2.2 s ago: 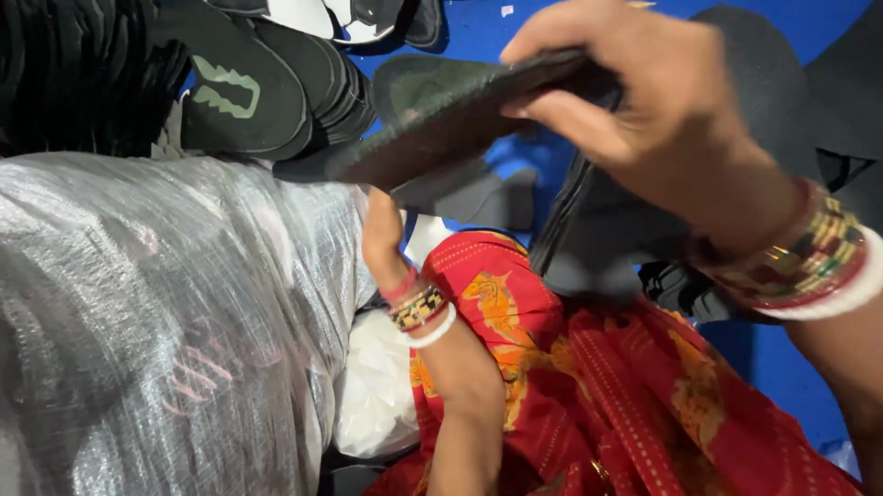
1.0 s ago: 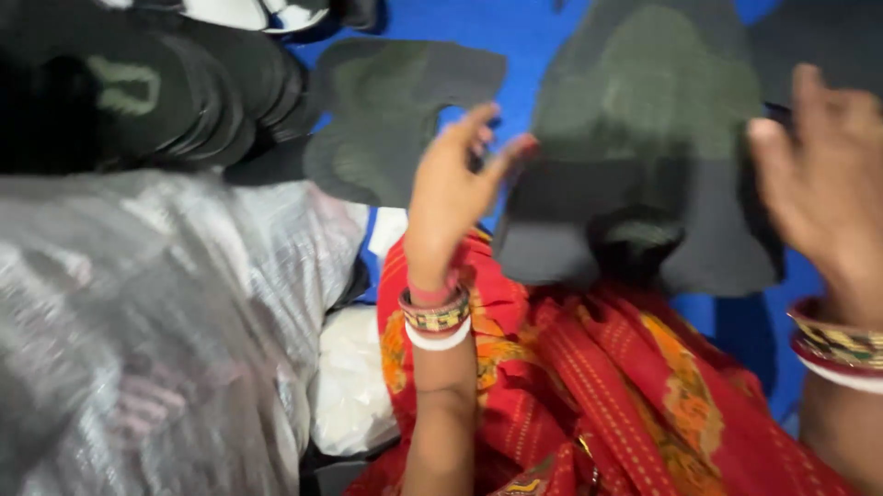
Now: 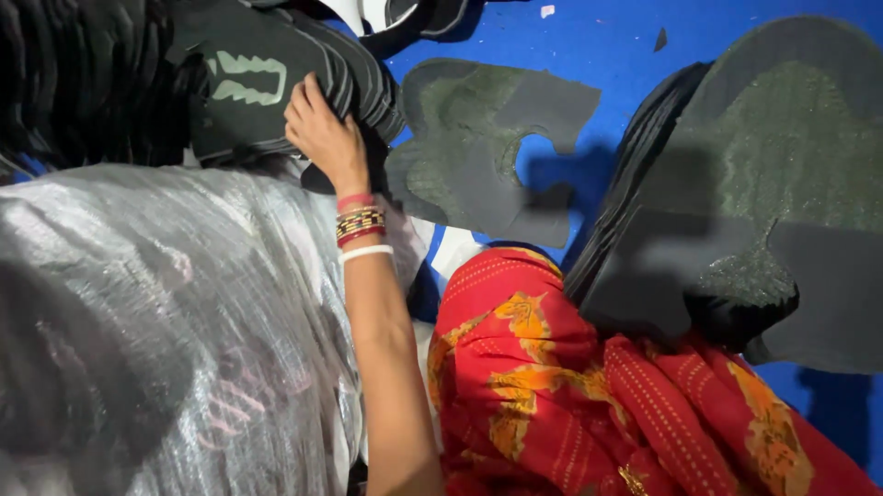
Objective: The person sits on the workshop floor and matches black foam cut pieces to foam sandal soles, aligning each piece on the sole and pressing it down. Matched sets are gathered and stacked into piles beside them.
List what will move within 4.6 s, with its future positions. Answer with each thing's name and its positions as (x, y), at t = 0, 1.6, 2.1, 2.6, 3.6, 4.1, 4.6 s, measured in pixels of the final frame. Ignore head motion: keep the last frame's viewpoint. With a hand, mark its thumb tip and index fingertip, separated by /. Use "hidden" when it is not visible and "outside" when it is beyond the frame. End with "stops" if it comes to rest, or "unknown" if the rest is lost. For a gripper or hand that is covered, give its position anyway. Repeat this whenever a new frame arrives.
stack of printed black shoe uppers: (283, 80) (403, 121) hidden outside outside outside outside
black foam toe piece: hidden (878, 148) (878, 148) (878, 148) (819, 214) outside outside
right hand: (767, 344)/(792, 260) (349, 145)/(363, 144) outside outside outside outside outside

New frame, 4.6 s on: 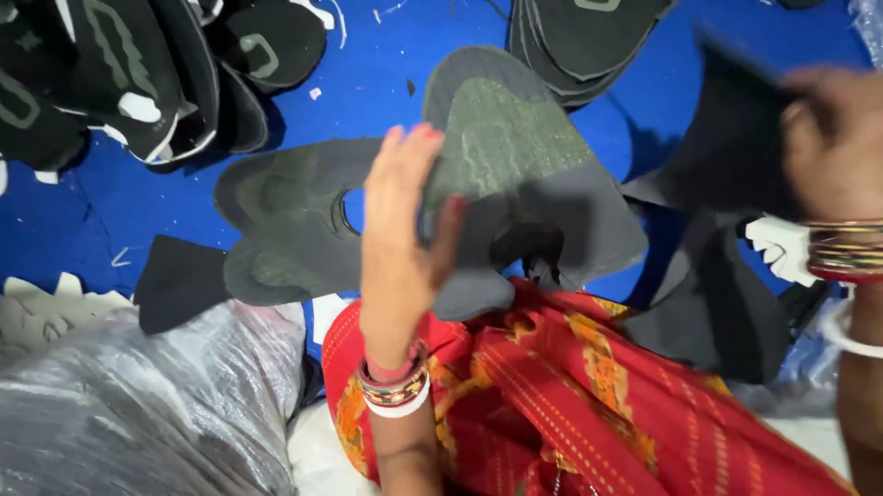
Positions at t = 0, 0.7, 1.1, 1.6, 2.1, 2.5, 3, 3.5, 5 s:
black foam toe piece: (738, 131) (600, 345) (528, 160) (512, 170) (506, 145) (501, 131) (498, 133) stops
left hand: (449, 197)/(422, 137) (548, 350)/(478, 232) (473, 204)/(433, 200) (456, 200)/(439, 168) (446, 188)/(429, 159) (430, 185)/(408, 164) (426, 189)/(416, 169) (416, 190)/(388, 175) (511, 195)/(485, 141)
right hand: (796, 121)/(798, 100) (592, 271)/(575, 287) (578, 154)/(554, 116) (539, 127)/(550, 80) (527, 114)/(545, 65) (559, 127)/(578, 85) (582, 135)/(579, 100) (571, 135)/(582, 91) (455, 84)/(447, 69)

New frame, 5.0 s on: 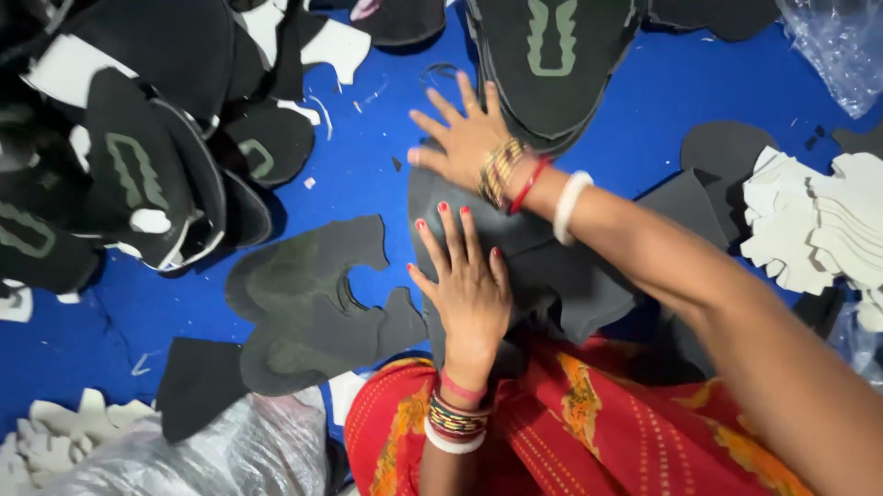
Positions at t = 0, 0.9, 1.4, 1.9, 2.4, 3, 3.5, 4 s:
glued black shoe upper: (315, 276) (315, 276) (304, 282) (201, 385) (479, 243) (491, 235) (535, 295) (535, 295)
black foam toe piece: (679, 214) (679, 214) (679, 214) (679, 214) (679, 214) (679, 214) (649, 186) (722, 212)
left hand: (496, 252)/(462, 209) (298, 289)/(249, 330) (269, 301)/(260, 305) (227, 354)/(208, 333) (382, 220)/(367, 197) (421, 219)/(368, 194) (402, 238)/(338, 208) (445, 272)/(407, 228)
right hand: (428, 164)/(419, 151) (457, 216)/(434, 171) (454, 211)/(431, 163) (467, 263)/(437, 179) (539, 214)/(539, 192) (572, 188)/(566, 168) (673, 210)/(688, 203) (724, 171)/(747, 85)

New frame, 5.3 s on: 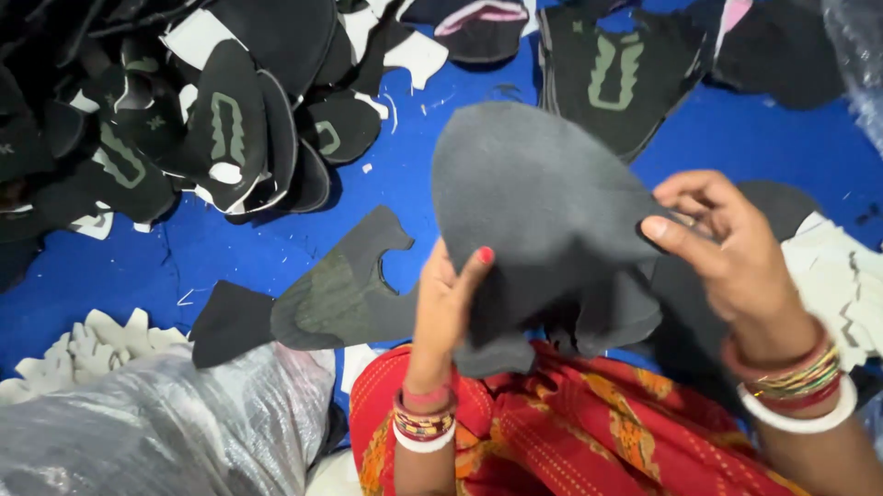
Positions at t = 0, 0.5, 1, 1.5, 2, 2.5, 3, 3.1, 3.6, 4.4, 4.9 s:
black foam toe piece: (545, 214) (525, 221) (524, 213) (517, 208) (520, 190) stops
glued black shoe upper: (342, 289) (342, 289) (342, 289) (342, 289) (342, 289) (342, 289) (342, 289) (342, 289) (361, 265) (308, 281) (389, 317)
left hand: (494, 254)/(478, 208) (483, 247)/(461, 204) (472, 234)/(456, 205) (462, 226)/(447, 209) (510, 250)/(486, 193) (527, 250)/(485, 195) (529, 255)/(496, 197) (422, 231)/(395, 195) (335, 274)/(288, 295) (234, 310)/(249, 293) (285, 363)/(335, 330)
right hand: (655, 230)/(661, 196) (573, 219)/(561, 187) (565, 202)/(555, 170) (558, 205)/(553, 168) (486, 247)/(479, 190) (496, 229)/(498, 167) (494, 205)/(482, 155) (484, 204)/(474, 152) (490, 191)/(482, 145) (501, 193)/(487, 153) (526, 281)/(508, 241)

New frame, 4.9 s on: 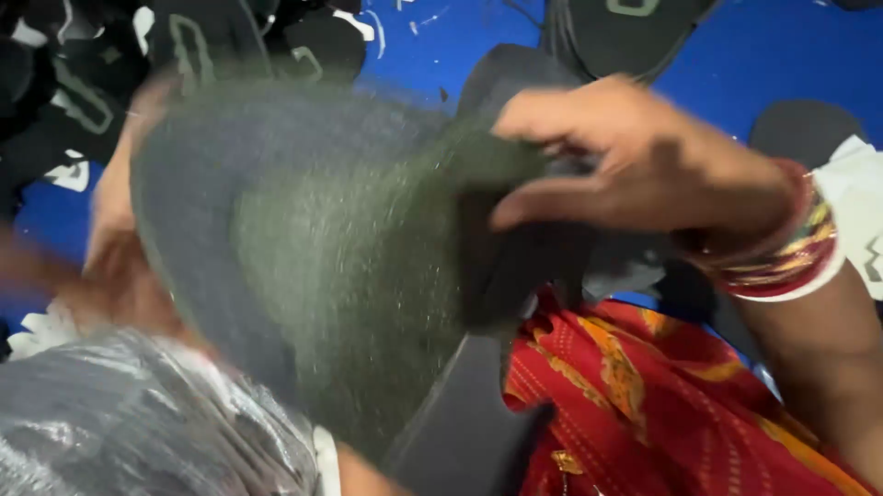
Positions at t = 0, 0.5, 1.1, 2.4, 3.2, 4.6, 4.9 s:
glued black shoe upper: (345, 269) (528, 168) (537, 249) stops
black foam toe piece: (721, 205) (721, 205) (721, 205) (707, 228) (522, 161) (517, 144) (521, 129)
left hand: (239, 321)/(298, 284) (474, 192)/(445, 160) (510, 231)/(432, 152) (483, 195)/(423, 134) (465, 196)/(448, 164) (450, 186)/(447, 177) (504, 189)/(470, 135)
right hand: (508, 224)/(489, 178) (572, 144)/(588, 82) (666, 135)/(640, 116) (765, 192)/(754, 171) (569, 152)/(569, 123) (577, 119)/(608, 89) (485, 210)/(490, 144)

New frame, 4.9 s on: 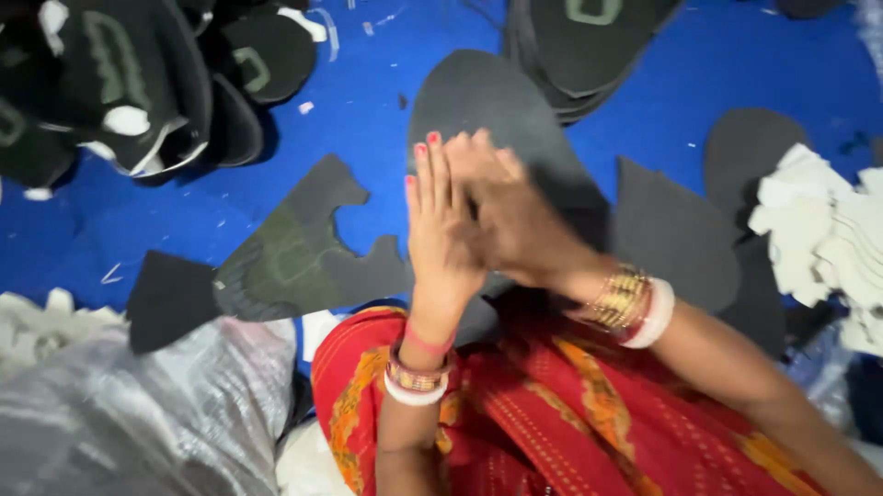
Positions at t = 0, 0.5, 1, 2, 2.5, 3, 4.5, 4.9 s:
glued black shoe upper: (301, 251) (301, 251) (301, 251) (301, 251) (302, 243) (305, 252) (524, 151) (504, 160)
left hand: (477, 192)/(439, 134) (503, 181)/(449, 125) (508, 180)/(451, 123) (272, 244)/(209, 275) (281, 250)/(250, 257) (253, 224)/(257, 216) (415, 213)/(367, 139) (432, 222)/(402, 190)
right hand: (457, 216)/(461, 144) (509, 175)/(531, 93) (533, 177)/(560, 99) (442, 126)/(422, 74) (437, 130)/(422, 81) (441, 134)/(428, 87) (626, 99)/(618, 11) (551, 157)/(584, 98)

